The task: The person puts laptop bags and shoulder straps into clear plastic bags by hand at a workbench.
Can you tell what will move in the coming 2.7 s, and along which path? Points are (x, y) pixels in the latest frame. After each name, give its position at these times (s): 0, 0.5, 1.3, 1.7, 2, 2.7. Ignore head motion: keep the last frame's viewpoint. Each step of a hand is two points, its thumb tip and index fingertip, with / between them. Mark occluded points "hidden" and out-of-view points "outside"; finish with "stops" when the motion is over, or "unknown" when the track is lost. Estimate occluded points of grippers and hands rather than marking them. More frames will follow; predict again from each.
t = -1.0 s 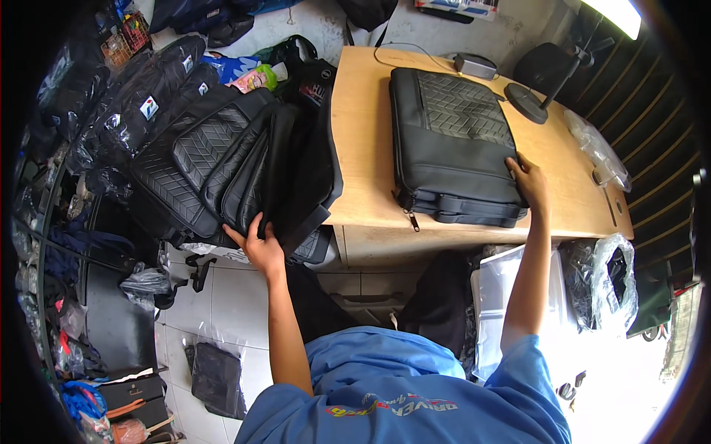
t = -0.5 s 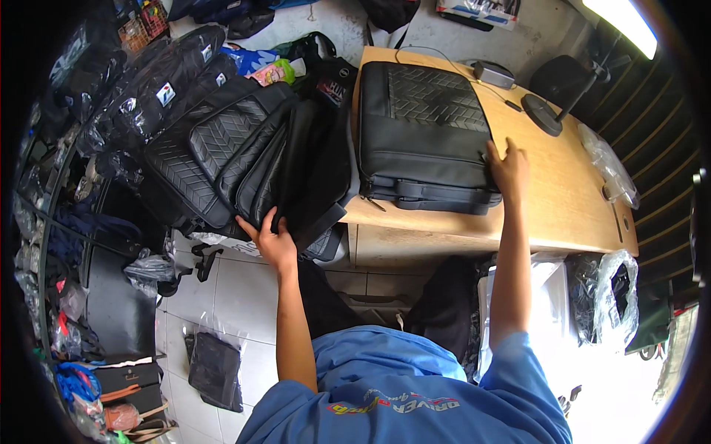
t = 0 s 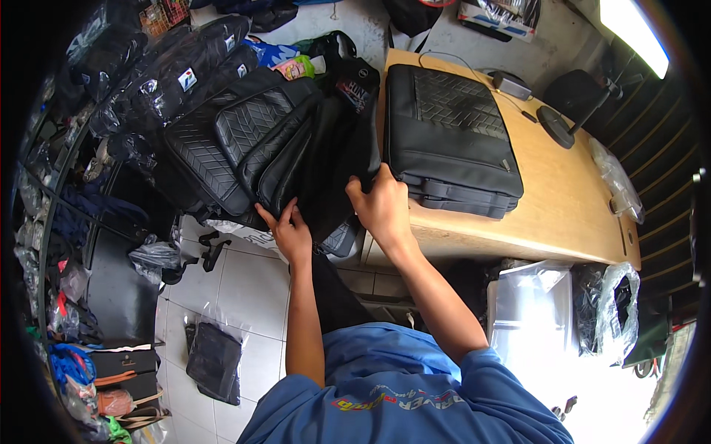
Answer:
black laptop bag with quilted panel: (345, 158) (370, 77) (454, 132) stops
black laptop bag with quilted panel: (341, 239) (341, 239) (341, 239) (341, 239) (341, 239) (322, 176)
left hand: (297, 206)/(293, 194) (285, 210)/(290, 198) (287, 208)/(293, 196) (288, 211)/(293, 198) (289, 208)/(294, 196) (274, 168)/(259, 151)
right hand: (356, 172)/(372, 180) (464, 58)/(454, 52) (510, 173)/(531, 175) (470, 195)/(484, 194) (334, 231)/(335, 241) (335, 218)/(337, 224)

